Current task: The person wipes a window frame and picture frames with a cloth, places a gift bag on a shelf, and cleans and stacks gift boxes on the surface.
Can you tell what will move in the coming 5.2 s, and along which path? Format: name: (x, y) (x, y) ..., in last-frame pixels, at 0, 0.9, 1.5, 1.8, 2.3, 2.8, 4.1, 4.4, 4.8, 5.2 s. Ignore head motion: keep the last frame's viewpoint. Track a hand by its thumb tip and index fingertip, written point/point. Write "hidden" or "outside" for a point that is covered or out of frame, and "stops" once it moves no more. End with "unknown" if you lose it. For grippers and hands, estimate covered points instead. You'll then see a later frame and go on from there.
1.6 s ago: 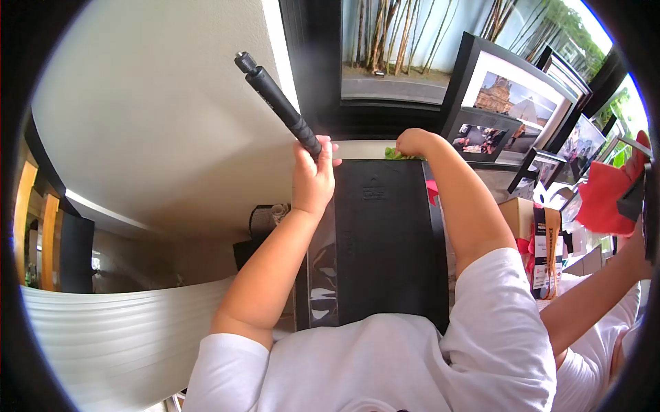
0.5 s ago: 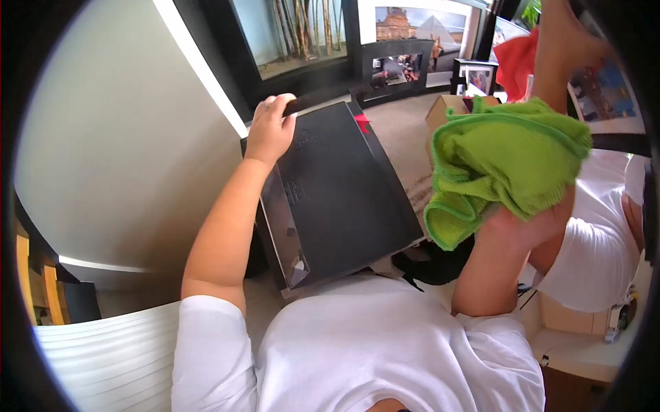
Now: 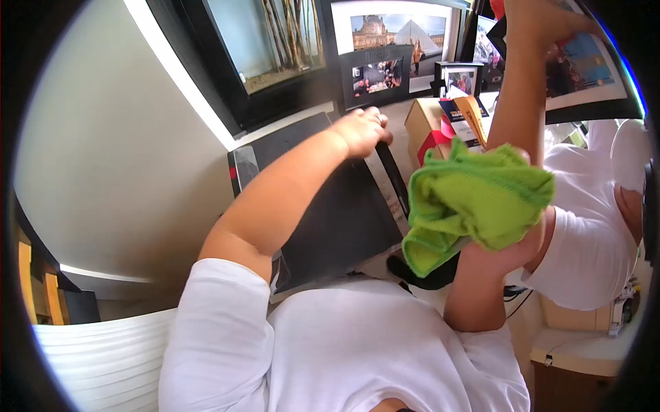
green cloth: (476, 201) (391, 209) (391, 214) (389, 216) (381, 215) (369, 206) (356, 211) (351, 190) (264, 123) (301, 57)
left hand: (366, 145)/(384, 144) (394, 168)/(405, 166) (402, 170)/(412, 166) (407, 173)/(416, 168) (365, 157)/(373, 153) (324, 22)/(303, 1) (326, 23)/(306, 14) (282, 35)/(281, 32) (267, 105)/(258, 80) (299, 61)/(296, 39)
right hand: (538, 206)/(529, 185) (418, 157)/(404, 148) (435, 212)/(426, 209) (430, 219)/(421, 217) (420, 225)/(409, 223) (412, 214)/(397, 210) (396, 207)/(376, 206) (386, 178)/(373, 171) (285, 161)/(287, 120) (309, 189)/(308, 170)

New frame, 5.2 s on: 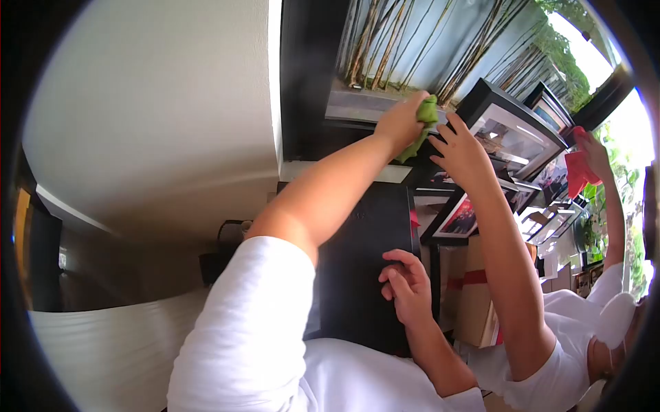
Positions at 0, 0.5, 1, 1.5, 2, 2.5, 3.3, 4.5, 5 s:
green cloth: (423, 122) (413, 126) (404, 131) (395, 136) (379, 170) (363, 160) (441, 317) (427, 300) (429, 302)
large black-framed Louvre photo: (507, 136) (507, 136) (507, 136) (507, 136) (507, 136) (507, 136) (507, 136) (462, 125) (463, 138)
small black-framed dark photo: (497, 173) (497, 173) (497, 173) (497, 173) (497, 173) (497, 173) (497, 173) (423, 173) (418, 167)
left hand: (419, 124)/(428, 98) (437, 144)/(446, 142) (433, 151)/(441, 148) (377, 142)/(386, 141) (393, 154)/(397, 153) (344, 164)/(349, 164) (488, 285)/(495, 261) (426, 63)/(450, 53) (416, 48)/(438, 49)
right hand: (380, 277)/(384, 256) (389, 288)/(393, 273) (391, 288)/(393, 275) (392, 279)/(393, 267) (392, 291)/(391, 282) (398, 284)/(395, 277) (464, 293)/(453, 263) (447, 281)/(433, 261) (446, 283)/(434, 263)

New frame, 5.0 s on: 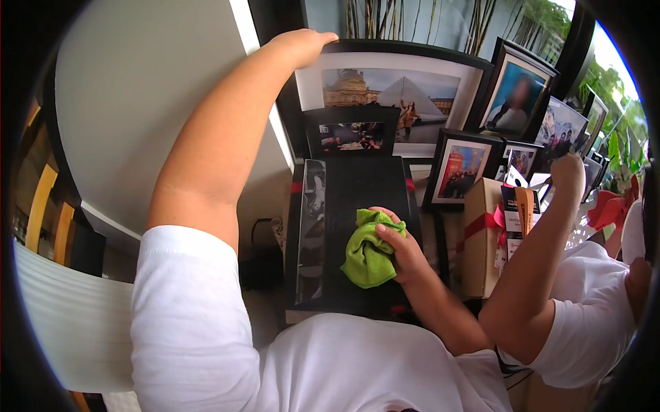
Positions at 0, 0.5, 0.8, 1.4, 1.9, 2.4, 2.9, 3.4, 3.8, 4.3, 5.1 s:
green cloth: (370, 249) (371, 248) (371, 250) (368, 251) (370, 250) (386, 150) (328, 64) (476, 75) (385, 118) (432, 329) (414, 311)
left hand: (308, 48)/(334, 40) (311, 49)/(327, 40) (312, 47)/(327, 39) (305, 50)/(314, 45) (309, 55)/(316, 39) (279, 61)/(279, 46) (276, 57)/(282, 54) (277, 59)/(278, 49) (284, 65)/(294, 41) (286, 235)/(284, 224) (289, 270)/(284, 240)
right hand: (381, 226)/(371, 211) (378, 226)/(371, 210) (377, 229)/(371, 212) (374, 230)/(368, 212) (375, 229)/(373, 213) (398, 118)/(380, 104) (305, 47)/(305, 45) (462, 56)/(463, 51) (392, 85)/(389, 66) (439, 302)/(438, 284) (416, 284)/(416, 264)

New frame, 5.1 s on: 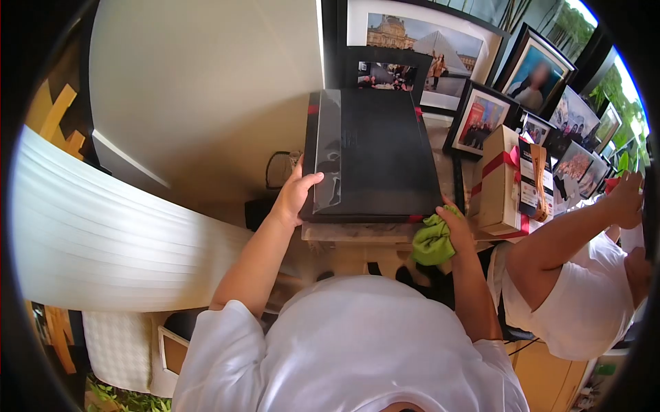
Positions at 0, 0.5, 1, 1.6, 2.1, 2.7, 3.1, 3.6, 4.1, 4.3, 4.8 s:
green cloth: (434, 239) (440, 245) (439, 234) (437, 243) (437, 244) (433, 248) (436, 251) (447, 274) (432, 288) (424, 291) (338, 340)
large black gift box: (371, 154) (381, 155) (382, 148) (383, 150) (384, 150) (384, 150) stops
left hand: (321, 176)/(317, 151) (334, 178)/(328, 153) (336, 167)/(330, 145) (349, 213)/(318, 168) (352, 215)/(318, 168) (350, 213)/(341, 180) (370, 140)/(378, 126) (382, 128)/(387, 122) (323, 329)/(321, 332) (316, 350)/(314, 343) (204, 383)/(193, 375)
right hand: (440, 209)/(438, 194) (449, 213)/(447, 197) (450, 203)/(447, 188) (444, 220)/(449, 197) (441, 222)/(449, 195) (432, 231)/(448, 198) (439, 238)/(459, 206) (453, 258)/(463, 233) (439, 259)/(429, 248) (426, 260)/(411, 253) (334, 317)/(320, 320)

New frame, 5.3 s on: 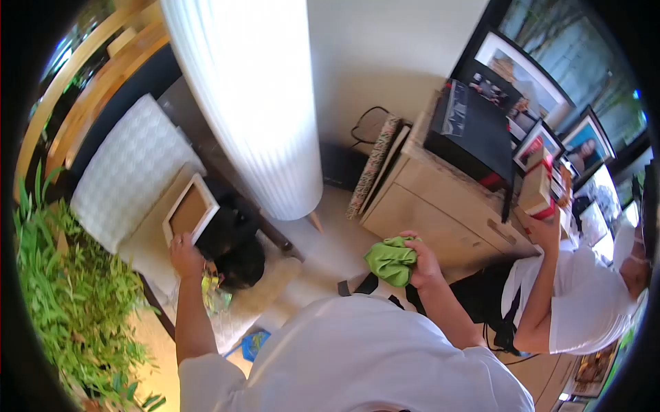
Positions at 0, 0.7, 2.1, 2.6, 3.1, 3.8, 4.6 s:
green cloth: (392, 261) (391, 253) (507, 193) (516, 196) (526, 195) (526, 199) (523, 209)
large black-framed Louvre photo: (521, 84) (521, 84) (521, 84) (516, 90) (520, 93) (535, 102) (551, 117)
small black-framed dark photo: (490, 90) (490, 90) (490, 90) (487, 92) (491, 97) (503, 107) (515, 121)
white frame with brown backing: (190, 211) (215, 221) hidden hidden hidden hidden hidden
left hand: (191, 246)/(190, 238) (213, 271)/(213, 266) (467, 69)/(465, 59) (471, 71)/(461, 61) (477, 73)/(468, 63) (492, 82)/(483, 73) (513, 99)/(505, 89)
right hand: (407, 242)/(402, 233) (388, 220)/(384, 234) (522, 182)/(508, 181) (536, 193)/(521, 190) (539, 192)/(526, 187) (535, 196)/(524, 190) (533, 205)/(520, 201)

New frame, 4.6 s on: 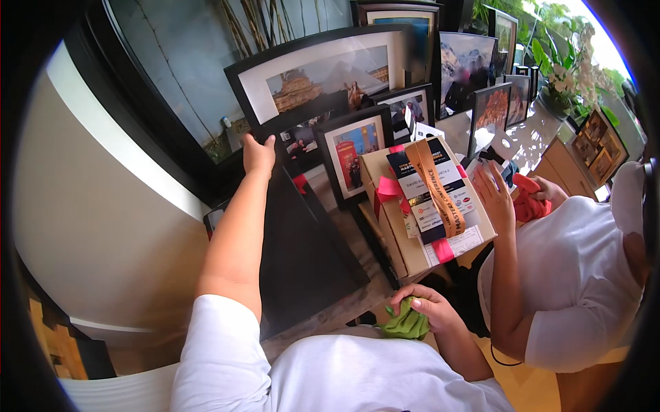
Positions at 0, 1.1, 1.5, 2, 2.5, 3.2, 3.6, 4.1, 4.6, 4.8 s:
green cloth: (405, 321) (398, 318) (358, 333) (331, 391) outside outside outside outside outside (280, 354)
small black-framed dark photo: (304, 136) (320, 122) stops
white frame with brown backing: hidden hidden hidden outside outside outside outside outside outside (106, 332)
left hand: (272, 136)/(253, 135) (294, 143)/(267, 133) (250, 215)/(236, 197) outside outside outside outside unknown
right hand: (414, 302)/(395, 303) (405, 299)/(386, 299) (360, 314)/(343, 309) (313, 383)/(313, 374) outside outside outside outside outside (207, 356)/(176, 285)

